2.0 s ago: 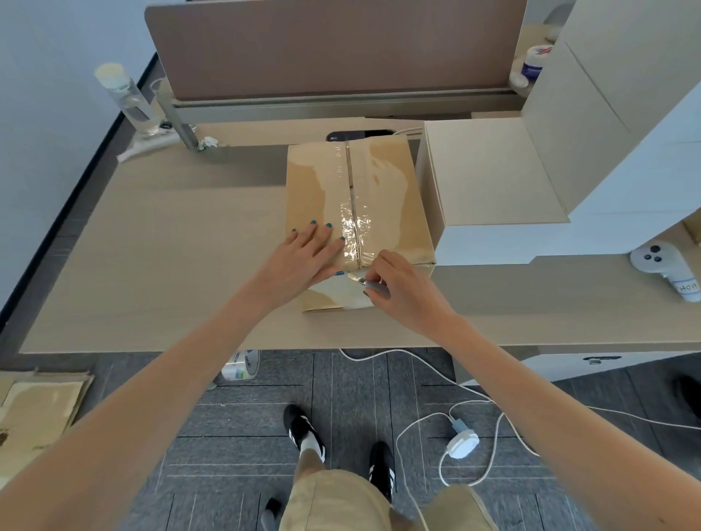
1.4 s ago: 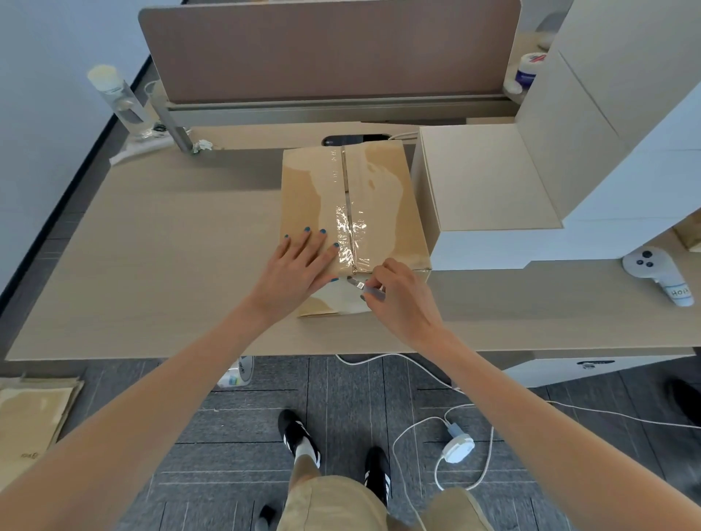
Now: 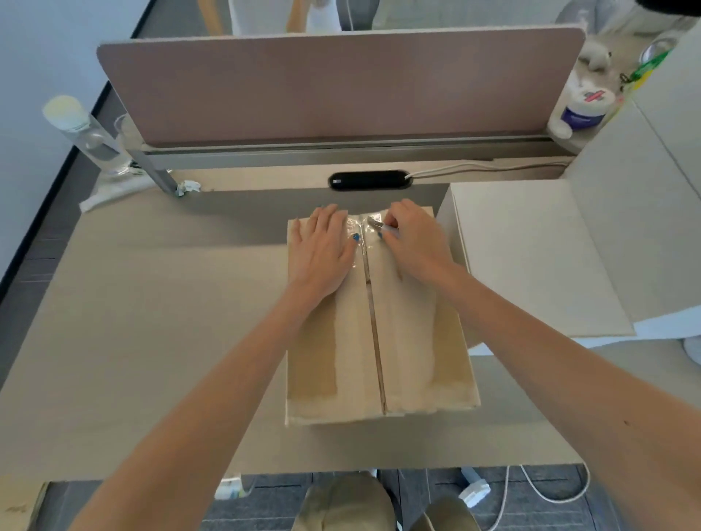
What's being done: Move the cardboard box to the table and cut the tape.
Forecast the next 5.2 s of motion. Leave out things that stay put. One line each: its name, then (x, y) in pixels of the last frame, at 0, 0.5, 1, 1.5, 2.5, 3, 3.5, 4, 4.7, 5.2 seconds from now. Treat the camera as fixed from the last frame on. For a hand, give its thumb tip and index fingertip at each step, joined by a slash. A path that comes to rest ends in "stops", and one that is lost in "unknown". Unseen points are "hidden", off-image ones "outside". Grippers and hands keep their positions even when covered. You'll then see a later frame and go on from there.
brown cardboard box: (376, 317) (351, 321) (338, 327) (338, 326) (335, 327) (348, 299) (359, 279) (360, 281) (356, 284) (353, 298)
white utility knife: (382, 228) (379, 203) (374, 217) (368, 214) (390, 208) (369, 182) (356, 183) (351, 191) (356, 247) (367, 315)
left hand: (351, 237)/(343, 216) (346, 227)/(339, 223) (342, 232)/(338, 223) (343, 233)/(339, 222) (336, 222)/(339, 221) (320, 196)/(329, 197) (319, 184)/(324, 184) (316, 185)/(324, 185) (320, 267)/(327, 241) (348, 367)/(329, 307)
right hand: (386, 227)/(390, 226) (378, 203)/(379, 207) (378, 205)/(371, 214) (373, 198)/(363, 210) (398, 202)/(391, 204) (375, 178)/(375, 186) (357, 188)/(356, 180) (355, 200)/(355, 194) (366, 250)/(363, 244) (381, 313)/(375, 306)

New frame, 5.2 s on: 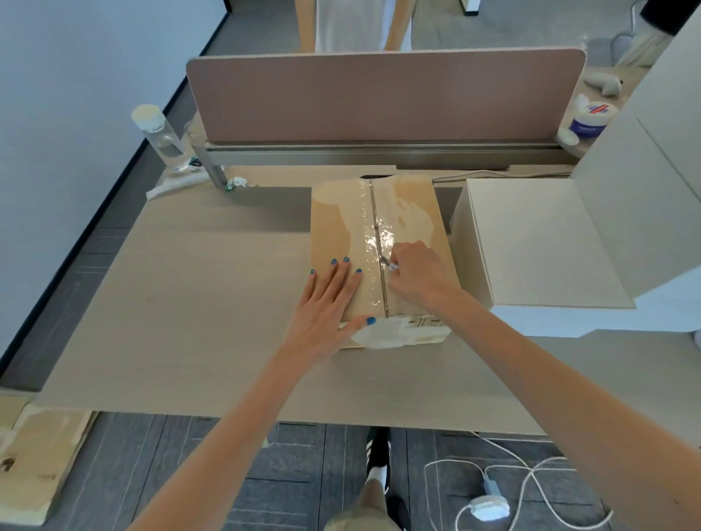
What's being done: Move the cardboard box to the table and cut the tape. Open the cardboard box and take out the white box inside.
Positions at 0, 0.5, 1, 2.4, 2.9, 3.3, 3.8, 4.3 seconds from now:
white utility knife: (390, 265) (397, 302) (403, 313) (459, 413) stops
left hand: (371, 314)/(356, 270) (371, 305)/(350, 275) (368, 307)/(354, 265) (361, 312)/(366, 294) (380, 287)/(324, 259) (381, 288)/(341, 252) (307, 249)/(312, 230) (286, 263)/(275, 264)
right hand: (401, 270)/(396, 266) (407, 307)/(400, 298) (414, 315)/(411, 315) (434, 350)/(439, 338) (420, 297)/(419, 273) (419, 295)/(418, 270) (376, 282)/(413, 246) (375, 281)/(411, 237)

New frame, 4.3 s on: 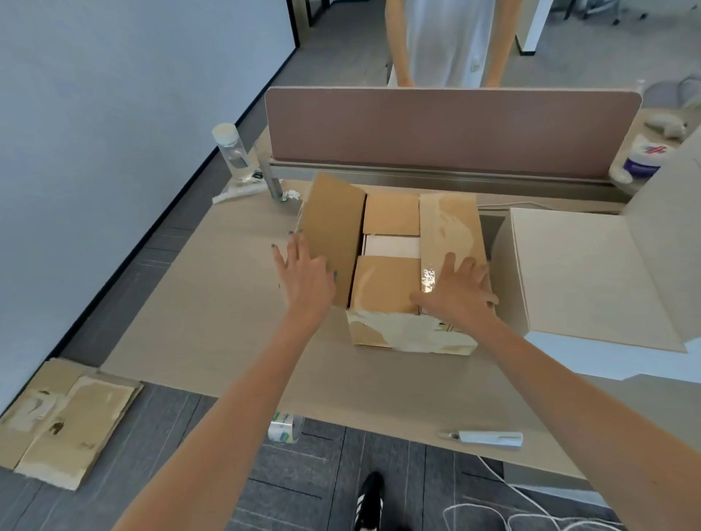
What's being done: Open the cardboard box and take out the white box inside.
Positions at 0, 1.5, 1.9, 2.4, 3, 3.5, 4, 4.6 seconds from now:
brown cardboard box: (407, 272) (407, 269) (410, 263) (406, 267) (391, 269) (388, 266) (391, 261) (394, 277)
left hand: (332, 267)/(321, 267) (386, 216)/(379, 194) (386, 215)/(376, 196) (365, 217)/(362, 196) (355, 222)/(357, 197) (364, 233)/(370, 213) (357, 157)/(377, 141) (367, 200)/(370, 198)
right hand: (412, 293)/(451, 255) (415, 213)/(431, 189) (439, 179)/(441, 168) (470, 182)/(474, 165) (406, 236)/(440, 202) (411, 231)/(422, 220) (433, 155)/(419, 143) (408, 200)/(413, 202)

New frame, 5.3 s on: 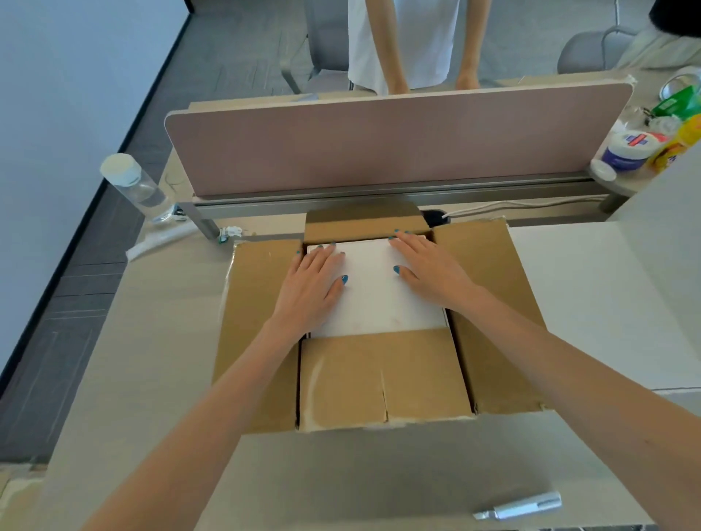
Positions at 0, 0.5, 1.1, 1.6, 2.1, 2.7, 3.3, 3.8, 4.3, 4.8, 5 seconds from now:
brown cardboard box: (381, 331) (380, 336) (404, 398) (386, 367) (383, 346) (385, 366) stops
white box: (376, 307) (376, 307) (376, 307) (376, 307) (376, 307) (376, 307) (377, 318) (371, 321) (384, 301) (595, 222) (664, 237)
left hand: (338, 277)/(339, 260) (352, 364)/(348, 340) (341, 439)/(353, 425) (349, 470)/(328, 381) (347, 433)/(317, 380) (348, 417)/(334, 375) (354, 366)/(317, 333) (340, 370)/(326, 339) (339, 351)/(332, 318) (636, 275)/(615, 225) outside/(700, 244)
right hand: (398, 264)/(393, 236) (414, 349)/(410, 338) (432, 442)/(437, 437) (433, 469)/(423, 381) (430, 424)/(425, 378) (419, 401)/(443, 349) (414, 355)/(450, 341) (407, 361)/(436, 342) (451, 315)/(475, 281) outside outside

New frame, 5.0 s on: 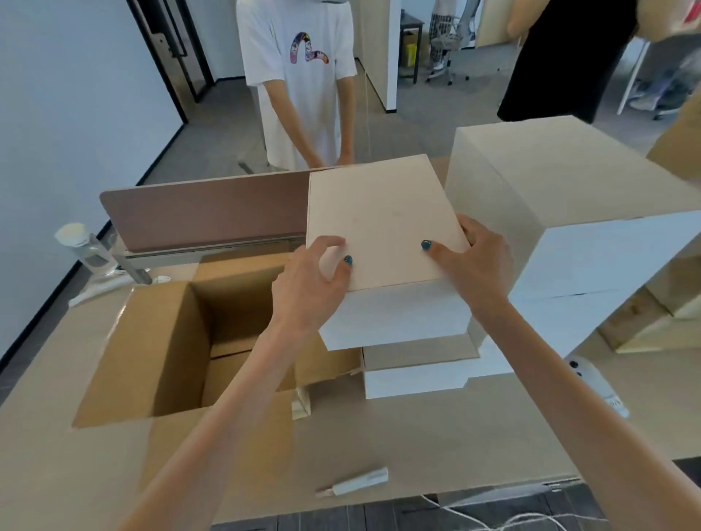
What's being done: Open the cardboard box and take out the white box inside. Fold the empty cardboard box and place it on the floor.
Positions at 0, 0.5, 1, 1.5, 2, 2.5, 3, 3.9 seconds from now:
brown cardboard box: (225, 350) (225, 350) (225, 350) (225, 350) (225, 350) (228, 351) (206, 330) (189, 327)
white box: (389, 246) (405, 286) (407, 285) (410, 283) (417, 282) (421, 277) stops
left hand: (342, 256)/(341, 237) (389, 305)/(378, 287) (396, 343)/(378, 289) (407, 336)/(388, 284) (330, 336)/(320, 312) (292, 379)/(281, 360) (181, 382)/(173, 347) (104, 386)/(111, 372)
right hand: (427, 239)/(442, 224) (449, 295)/(469, 277) (439, 337)/(433, 281) (448, 325)/(441, 276) (424, 344)/(406, 322) (397, 374)/(377, 370) (321, 372)/(305, 370) (230, 340)/(263, 326)

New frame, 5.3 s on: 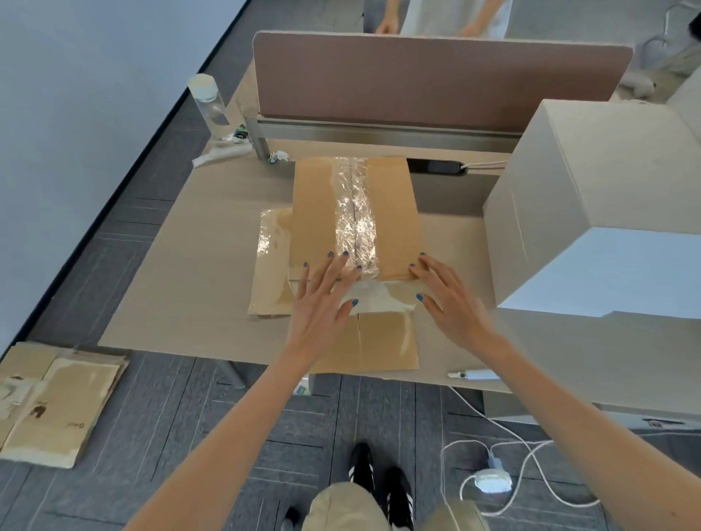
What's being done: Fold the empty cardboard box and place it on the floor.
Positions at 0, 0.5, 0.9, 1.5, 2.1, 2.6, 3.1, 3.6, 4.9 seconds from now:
brown cardboard box: (354, 235) (367, 246) (372, 247) (370, 249) (363, 244) (362, 244) (361, 242) (363, 243) (330, 239)
white utility knife: (476, 374) (481, 375) (477, 371) (405, 322) (376, 301) (369, 296) (387, 295) (393, 265) hidden
left hand: (349, 299)/(358, 263) (368, 312)/(373, 275) (374, 315)/(377, 276) (334, 306)/(343, 276) (322, 287)/(326, 266) (316, 301)/(324, 266) (311, 300)/(323, 266) (331, 276)/(329, 267) (332, 176)/(326, 168)
right hand: (424, 294)/(416, 265) (476, 369)/(458, 355) (484, 381)/(466, 360) (415, 329)/(408, 323) (380, 305)/(377, 303) (385, 311)/(379, 309) (405, 310)/(400, 307) (399, 266)/(398, 263) (352, 160)/(357, 160)

